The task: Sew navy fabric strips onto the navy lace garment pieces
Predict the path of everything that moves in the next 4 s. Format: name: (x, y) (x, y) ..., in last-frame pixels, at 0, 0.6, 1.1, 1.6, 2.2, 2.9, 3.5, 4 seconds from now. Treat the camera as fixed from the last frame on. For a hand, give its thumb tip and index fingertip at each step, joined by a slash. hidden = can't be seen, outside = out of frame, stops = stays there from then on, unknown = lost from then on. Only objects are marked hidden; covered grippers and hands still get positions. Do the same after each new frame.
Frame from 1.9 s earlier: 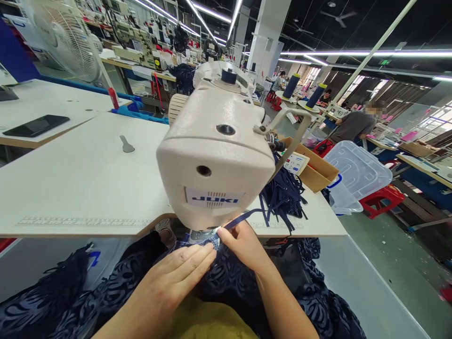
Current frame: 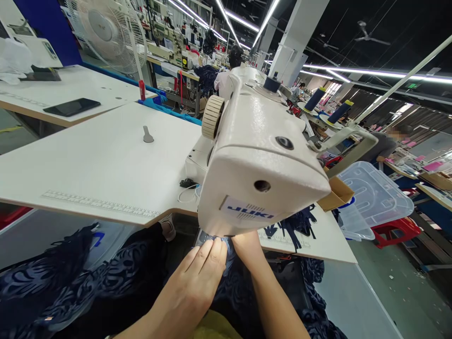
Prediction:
navy lace garment piece: (230, 278) (229, 278) (227, 280) (232, 279) (232, 278) (226, 279) (228, 280) (212, 302)
left hand: (220, 263)/(229, 246) (221, 263)/(225, 244) (220, 265)/(224, 248) (221, 263)/(227, 244) (224, 261)/(227, 244) (219, 262)/(224, 244) (222, 268)/(227, 252) (213, 267)/(221, 260)
right hand: (226, 220)/(217, 209) (225, 220)/(219, 206) (225, 221)/(216, 213) (227, 221)/(219, 225) (228, 215)/(220, 206) unknown

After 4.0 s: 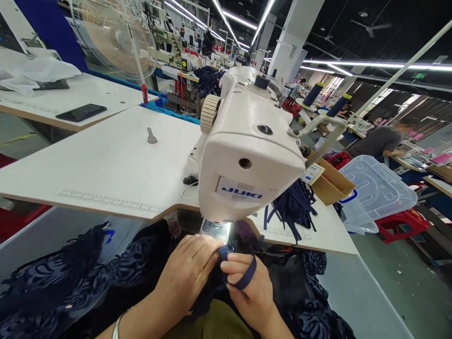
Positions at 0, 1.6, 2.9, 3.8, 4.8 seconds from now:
navy lace garment piece: (214, 281) hidden (223, 281) (223, 281) (218, 285)
navy fabric strip: (247, 273) hidden (222, 261) (226, 262) (239, 269)
right hand: (229, 285)/(225, 281) (333, 236)/(333, 232) (226, 264)/(219, 262) (233, 267)/(229, 259) (223, 269)/(227, 272)

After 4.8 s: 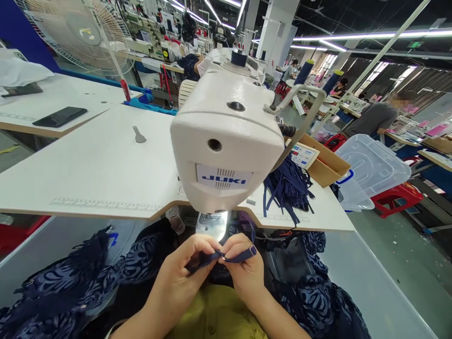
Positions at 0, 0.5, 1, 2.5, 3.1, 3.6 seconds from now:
navy lace garment piece: (218, 273) (217, 271) (210, 253) (226, 252) stops
navy fabric strip: (237, 256) (234, 242) (225, 221) hidden hidden hidden
left hand: (214, 257)/(210, 260) (217, 258)/(216, 262) (201, 241)/(191, 236) (210, 244)/(220, 233) (215, 242)/(223, 235) (216, 240)/(222, 226)
right hand: (221, 257)/(225, 260) (218, 253)/(221, 251) (219, 233)/(219, 224) (223, 205)/(219, 206) (222, 203)/(216, 204) (221, 204)/(215, 201)

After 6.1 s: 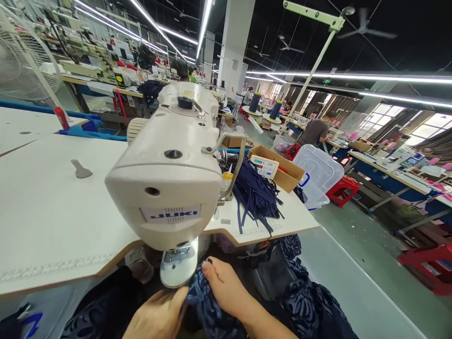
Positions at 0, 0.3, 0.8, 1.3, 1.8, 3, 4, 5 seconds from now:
navy lace garment piece: (206, 303) (200, 310) (197, 306) (169, 310) (191, 291) (194, 287) (198, 282) (196, 291)
right hand: (205, 262)/(209, 281) (198, 263)/(200, 275) (198, 275)/(200, 285) (182, 271)/(186, 281) (196, 246)/(196, 245) (199, 240)/(197, 242) (200, 240)/(197, 243) (202, 242)/(202, 245)

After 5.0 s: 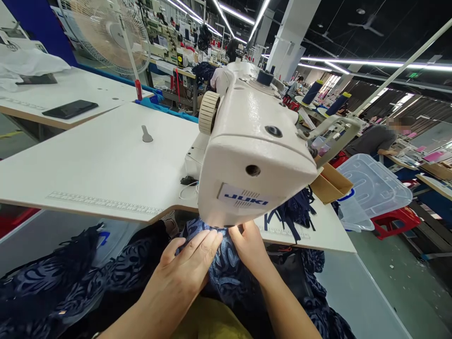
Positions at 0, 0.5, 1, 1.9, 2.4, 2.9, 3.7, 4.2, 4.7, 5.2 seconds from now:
navy lace garment piece: (226, 268) (226, 268) (224, 269) (232, 273) (231, 272) (229, 271) (204, 273) (209, 273) (208, 273) (216, 277)
navy fabric strip: hidden hidden hidden (273, 207) (273, 207) (274, 214) (243, 223) (243, 222) (243, 221) hidden
left hand: (207, 257)/(225, 241) (205, 255)/(224, 240) (202, 255)/(219, 238) (215, 292)/(223, 255) unknown
right hand: (235, 225)/(234, 227) (235, 225)/(233, 228) (233, 224)/(229, 225) (258, 235)/(256, 239) (269, 216)/(265, 216) (277, 209)/(274, 214) (230, 232)/(231, 219) (226, 232)/(227, 218) (227, 232)/(227, 218) (225, 216)/(223, 212)

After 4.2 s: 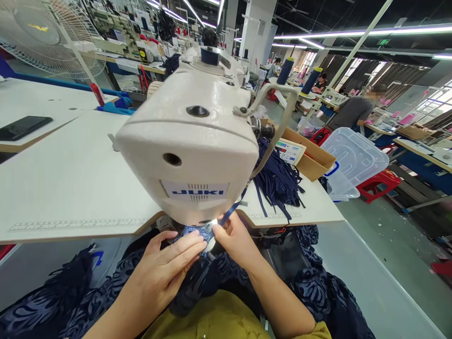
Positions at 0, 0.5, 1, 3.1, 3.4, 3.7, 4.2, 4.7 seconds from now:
navy lace garment piece: (198, 271) (198, 272) (203, 274) (206, 273) (208, 271) (209, 270) (211, 266) (207, 267)
left hand: (189, 259)/(205, 247) (182, 256)/(205, 246) (203, 248)/(212, 236) (206, 250)/(211, 234) (205, 248)/(209, 234) (205, 246)/(209, 231) (207, 246)/(212, 231) (203, 245)/(205, 230)
right hand: (214, 228)/(213, 214) (214, 228)/(213, 214) (210, 213)/(207, 210) unknown

